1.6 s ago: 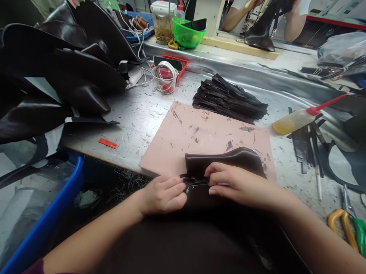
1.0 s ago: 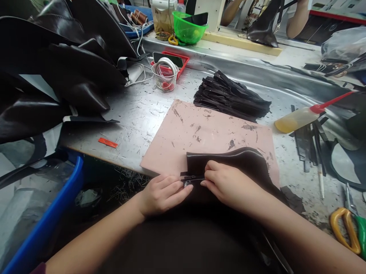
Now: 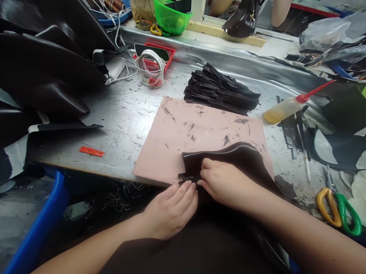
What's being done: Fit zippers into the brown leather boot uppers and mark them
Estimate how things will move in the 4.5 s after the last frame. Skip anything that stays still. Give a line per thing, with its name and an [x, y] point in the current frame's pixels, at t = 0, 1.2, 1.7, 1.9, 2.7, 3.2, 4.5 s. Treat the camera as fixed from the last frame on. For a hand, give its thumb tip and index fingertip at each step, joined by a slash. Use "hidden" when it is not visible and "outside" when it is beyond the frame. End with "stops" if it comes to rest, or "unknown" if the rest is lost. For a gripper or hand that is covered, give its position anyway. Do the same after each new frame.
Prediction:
brown leather boot upper with zipper: [232, 194] [229, 187] [232, 188] [231, 187] [238, 186] [240, 185] [251, 186]
left hand: [189, 210]/[198, 195] [195, 195]/[203, 186] [200, 195]/[205, 185] [204, 197]/[212, 186] [206, 195]/[213, 187] [212, 191]/[215, 186] [233, 202]/[238, 184]
right hand: [201, 180]/[205, 183] [223, 175]/[224, 181] stops

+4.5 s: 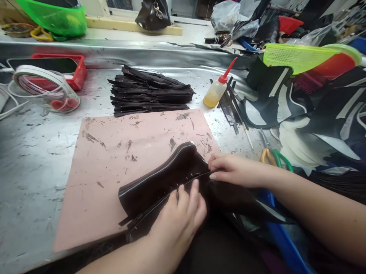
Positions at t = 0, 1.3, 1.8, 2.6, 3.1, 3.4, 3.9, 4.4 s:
brown leather boot upper with zipper: [207, 192] [209, 186] [207, 188] [196, 202] stops
white and yellow marking pen: [248, 137] [248, 137] [251, 135] [194, 204] [193, 205] [193, 214] [187, 221] [183, 219]
left hand: [197, 217]/[197, 194] [196, 211]/[196, 197] [178, 216]/[189, 200] [168, 238]/[176, 219] [167, 241]/[176, 218] [169, 246]/[174, 221] [168, 241]/[173, 218] [169, 240]/[173, 217]
right hand: [209, 175]/[217, 179] [213, 170]/[224, 166] [249, 140]/[250, 137] [175, 190]/[174, 196] [177, 191]/[175, 199] [179, 200]/[171, 201] [171, 209]/[170, 214] [168, 209]/[168, 214]

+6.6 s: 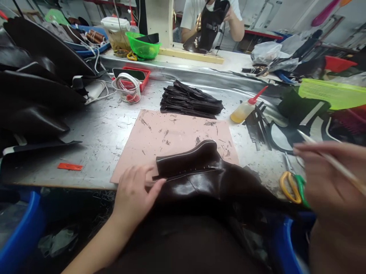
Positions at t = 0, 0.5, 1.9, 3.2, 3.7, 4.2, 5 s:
brown leather boot upper with zipper: [209, 181] [215, 184] [217, 215] [222, 206] [223, 206] [220, 203] [219, 200]
white and yellow marking pen: [245, 166] [274, 158] stops
left hand: [165, 182]/[159, 172] [173, 175]/[170, 166] [179, 203]/[173, 180] [176, 185]/[173, 177] [177, 185]/[174, 181] [174, 176]/[172, 182] [176, 174]/[172, 180]

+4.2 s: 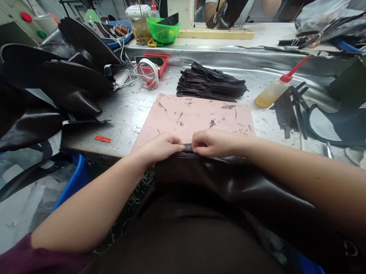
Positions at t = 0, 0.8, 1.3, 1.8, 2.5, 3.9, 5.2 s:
brown leather boot upper with zipper: [226, 177] [225, 174] [224, 175] [224, 175] [222, 173] [223, 177] [214, 180]
left hand: [182, 148]/[180, 154] [184, 147]/[180, 152] [184, 148]/[179, 154] [184, 147]/[178, 154] [183, 145]/[176, 152] [179, 158]/[181, 153] [183, 177]/[193, 169]
right hand: [198, 151]/[197, 154] [196, 149]/[197, 153] [197, 149]/[197, 153] [196, 150]/[197, 154] [195, 147]/[196, 151] [197, 150]/[196, 154] [192, 159]/[197, 163]

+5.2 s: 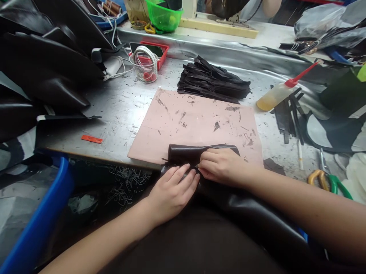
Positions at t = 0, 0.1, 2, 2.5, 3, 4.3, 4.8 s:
brown leather boot upper with zipper: [224, 190] [225, 190] [238, 182] [235, 181] [232, 178] [211, 161] [219, 161]
white and yellow marking pen: [300, 154] [300, 154] [300, 154] [203, 185] [200, 181] [289, 166] [315, 136]
left hand: [189, 186]/[199, 176] [189, 186]/[199, 176] [194, 186]/[202, 176] [195, 188]/[201, 177] [194, 189]/[201, 176] [167, 155]/[162, 146] [175, 145]/[178, 143]
right hand: [200, 166]/[204, 169] [200, 165]/[203, 168] [338, 150]/[322, 143] [201, 177]/[192, 164] [205, 173]/[196, 169] [245, 156]/[256, 159] [251, 139]/[265, 143]

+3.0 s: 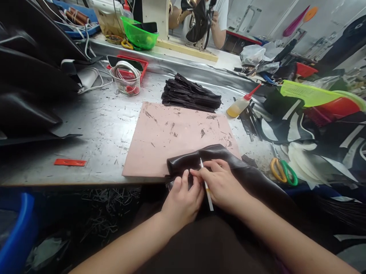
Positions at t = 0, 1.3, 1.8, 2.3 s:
brown leather boot upper with zipper: [228, 177] [210, 165] [218, 164] [216, 164]
white and yellow marking pen: [206, 185] [253, 164] [257, 154] hidden
left hand: [199, 195]/[201, 181] [169, 167]/[162, 158] [179, 156]/[178, 154] [186, 170]/[186, 155]
right hand: [205, 177]/[196, 175] [235, 156]/[242, 158] [239, 143]/[247, 144] unknown

